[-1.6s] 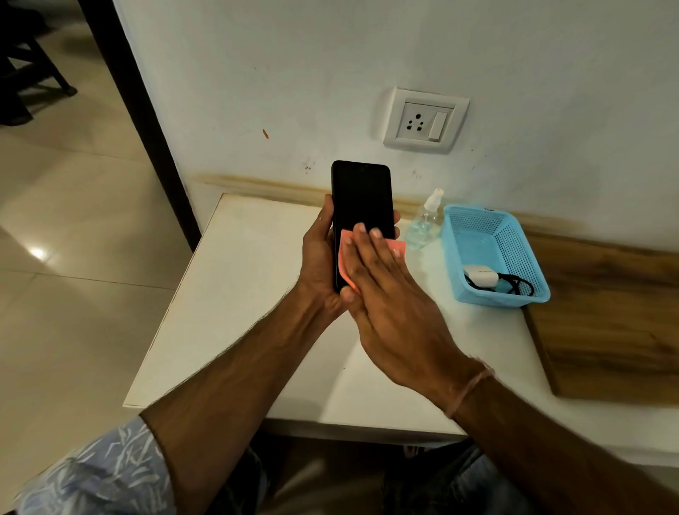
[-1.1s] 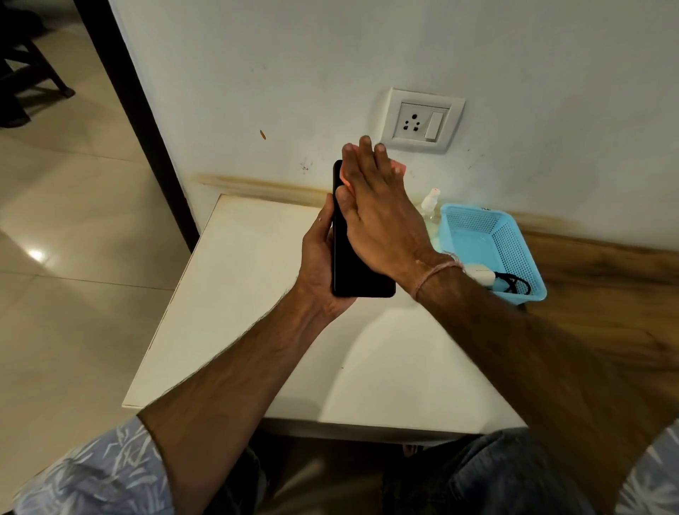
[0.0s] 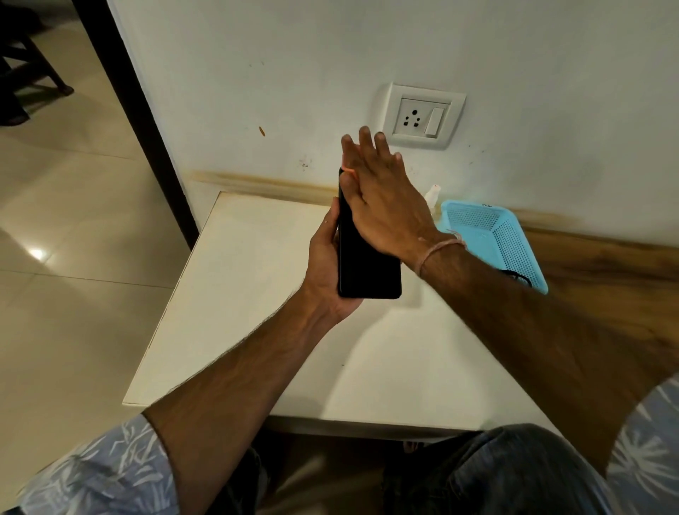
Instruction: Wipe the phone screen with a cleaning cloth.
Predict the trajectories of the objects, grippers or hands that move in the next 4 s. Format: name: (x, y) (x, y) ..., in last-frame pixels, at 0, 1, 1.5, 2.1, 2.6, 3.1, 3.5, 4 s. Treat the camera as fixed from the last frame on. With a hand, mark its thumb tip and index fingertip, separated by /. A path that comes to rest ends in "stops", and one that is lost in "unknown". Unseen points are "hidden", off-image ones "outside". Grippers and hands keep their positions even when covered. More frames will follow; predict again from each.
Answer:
black smartphone: (364, 238) (357, 232) (355, 221) (367, 240) (355, 225) (355, 229) (361, 241) (354, 235)
pink cleaning cloth: (368, 178) (373, 194) (354, 244) (381, 193) (351, 261) (382, 264) (374, 200) (367, 290)
left hand: (345, 200)/(380, 200) (342, 201)/(381, 199) (332, 204)/(382, 216) (350, 208)/(387, 206) (331, 203)/(383, 220) (335, 202)/(383, 215) (347, 208)/(380, 203) (335, 206)/(381, 223)
right hand: (347, 177)/(353, 138) (349, 206)/(356, 166) (330, 272)/(330, 228) (360, 192)/(365, 160) (330, 289)/(330, 241) (368, 282)/(367, 238) (351, 216)/(357, 177) (361, 321)/(348, 277)

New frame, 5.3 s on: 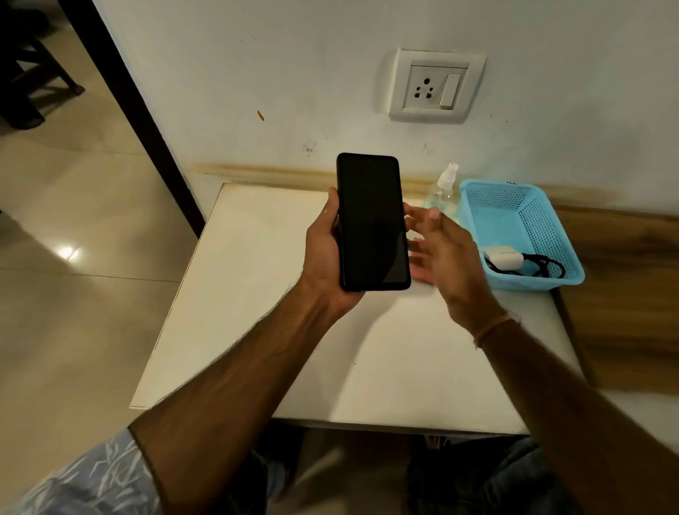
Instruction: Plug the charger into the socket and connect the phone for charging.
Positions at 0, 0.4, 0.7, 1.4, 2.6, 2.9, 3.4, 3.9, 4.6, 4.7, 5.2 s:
black smartphone: (373, 221) (383, 204) (396, 189) (389, 199) (369, 246) (368, 253) (366, 259) (371, 259) (374, 267) stops
pink cleaning cloth: (422, 268) hidden hidden hidden (444, 268) stops
white charger adapter: (503, 258) (503, 258) (503, 258) (503, 258) (503, 258) (503, 258) (503, 258) (503, 258) (500, 255) (503, 252) (535, 221)
left hand: (344, 191)/(393, 202) (343, 179)/(394, 191) (343, 169)/(390, 175) (342, 177)/(387, 186) (327, 234)/(341, 227) (325, 242)/(337, 230) (342, 247)/(341, 249) (325, 261)/(340, 263) (327, 267)/(331, 243) (332, 266)/(332, 243) (417, 252)/(411, 242)
right hand: (427, 211)/(405, 210) (422, 204)/(404, 189) (434, 196)/(412, 183) (417, 200)/(399, 188) (387, 233)/(387, 232) (385, 240)/(384, 241) (385, 246)/(382, 248) (396, 244)/(393, 242) (509, 269)/(483, 244) (506, 269)/(489, 241) (522, 246)/(524, 201)

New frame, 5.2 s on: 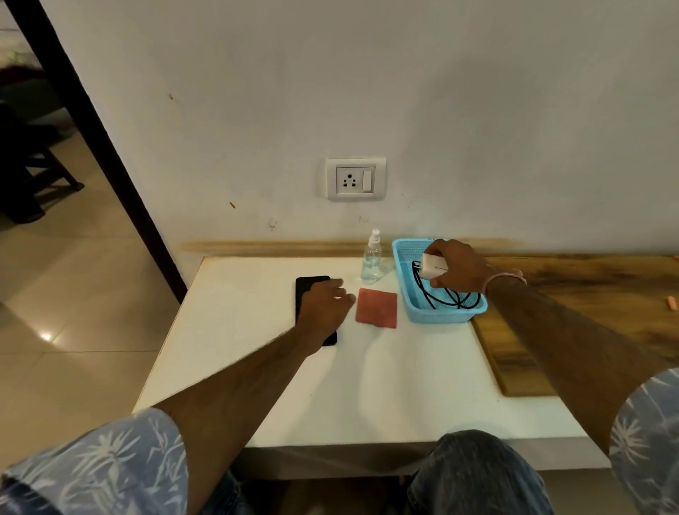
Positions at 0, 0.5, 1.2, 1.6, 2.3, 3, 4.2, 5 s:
white charger adapter: (433, 267) (431, 266) (424, 218) (384, 161) (329, 142) (318, 122) (317, 167) (241, 201)
black charging cable: (446, 298) (436, 301) (416, 283) (359, 257) (287, 261) (267, 280) (392, 341) (446, 310)
left hand: (352, 297)/(349, 290) (436, 275)/(425, 267) (418, 225)/(416, 211) (376, 165)/(381, 157) (326, 139)/(327, 138) (308, 115)/(308, 124) (355, 107)/(342, 172) (274, 180)/(262, 198)
right hand: (432, 286)/(430, 253) (427, 284)/(425, 252) (443, 241)/(437, 212) (417, 170)/(418, 178) (384, 139)/(384, 140) (386, 145)/(364, 150) (364, 151)/(361, 154) (408, 255)/(407, 266)

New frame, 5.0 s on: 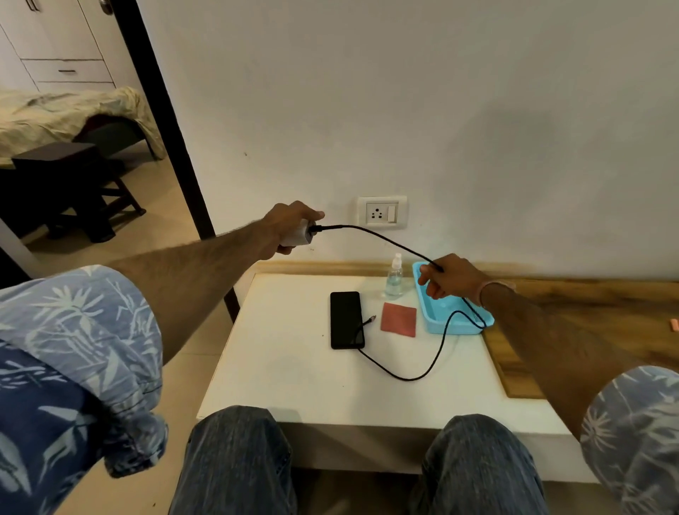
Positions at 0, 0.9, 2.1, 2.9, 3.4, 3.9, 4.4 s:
black smartphone: (346, 320) (346, 320) (346, 320) (347, 321) (344, 319) (339, 293) (338, 291)
white charger adapter: (299, 233) (369, 224) (378, 223) stops
black charging cable: (451, 316) (439, 364) (442, 356) (455, 349) (455, 349) (411, 354) (397, 331)
left hand: (323, 218)/(314, 230) (371, 232)/(349, 215) (370, 223)/(365, 223) (325, 332)/(362, 314) (327, 332)/(359, 306) (343, 317)/(337, 281) (354, 311)/(335, 277)
right hand: (422, 274)/(422, 283) (377, 222)/(375, 227) (381, 216)/(386, 223) (362, 315)/(364, 311) (361, 312)/(363, 314) (377, 286)/(371, 274) (358, 277)/(357, 274)

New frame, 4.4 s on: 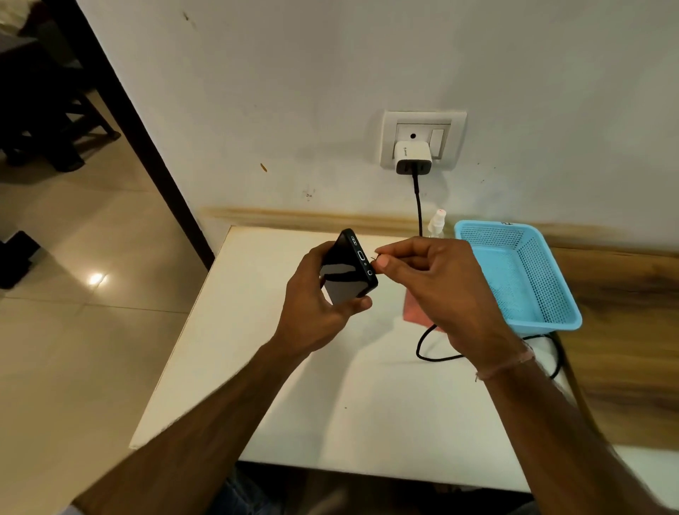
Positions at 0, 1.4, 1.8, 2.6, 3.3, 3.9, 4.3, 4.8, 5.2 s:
black smartphone: (345, 272) (339, 281) (332, 293) (318, 255) (315, 247) (317, 244) (315, 243) (306, 243) (306, 243)
black charging cable: (446, 358) (439, 356) (486, 344) (414, 342) (411, 331) (409, 323) (411, 325) (432, 334) (454, 342)
left hand: (369, 301)/(340, 245) (351, 314)/(343, 251) (344, 321)/(337, 267) (316, 276)/(317, 239) (313, 267)/(315, 230) (310, 262)/(316, 229) (314, 264)/(312, 223) (399, 322)/(404, 304) (413, 357)/(421, 336)
right hand: (381, 255)/(379, 250) (373, 318)/(379, 250) (359, 321)/(367, 266) (343, 278)/(349, 245) (338, 268)/(345, 236) (338, 264)/(348, 233) (355, 268)/(371, 233) (415, 297)/(410, 297) (470, 369)/(471, 343)

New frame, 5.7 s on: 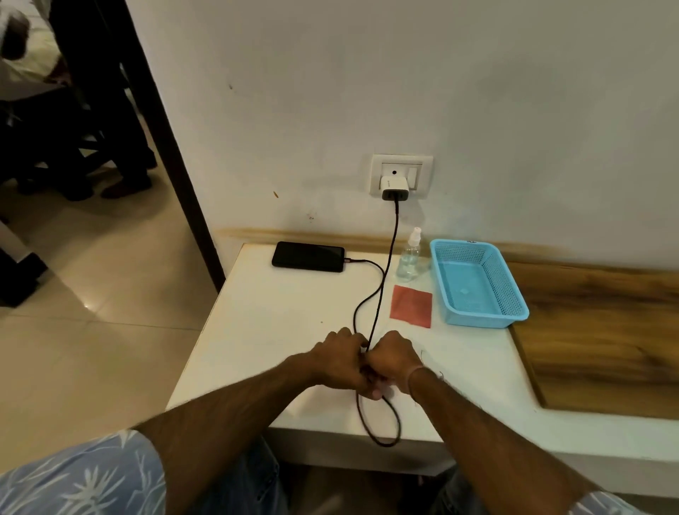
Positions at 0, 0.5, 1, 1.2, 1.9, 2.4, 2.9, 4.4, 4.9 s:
black charging cable: (367, 358) (330, 304) (322, 293) (319, 284) (325, 285) (343, 278) stops
left hand: (378, 395)/(364, 349) (302, 325)/(318, 305) (289, 293)/(294, 285) (276, 285)/(286, 272) (295, 292)/(297, 266) (333, 317)/(328, 294) (343, 320)/(334, 290) (340, 315)/(332, 292) (298, 273)/(301, 276)
right hand: (362, 359)/(369, 362) (328, 303)/(338, 307) (331, 288)/(328, 285) (335, 280)/(332, 277) (349, 281)/(340, 269) (426, 198)/(419, 189) (415, 209)/(406, 199) (414, 229)/(411, 210) (395, 250)/(379, 246)

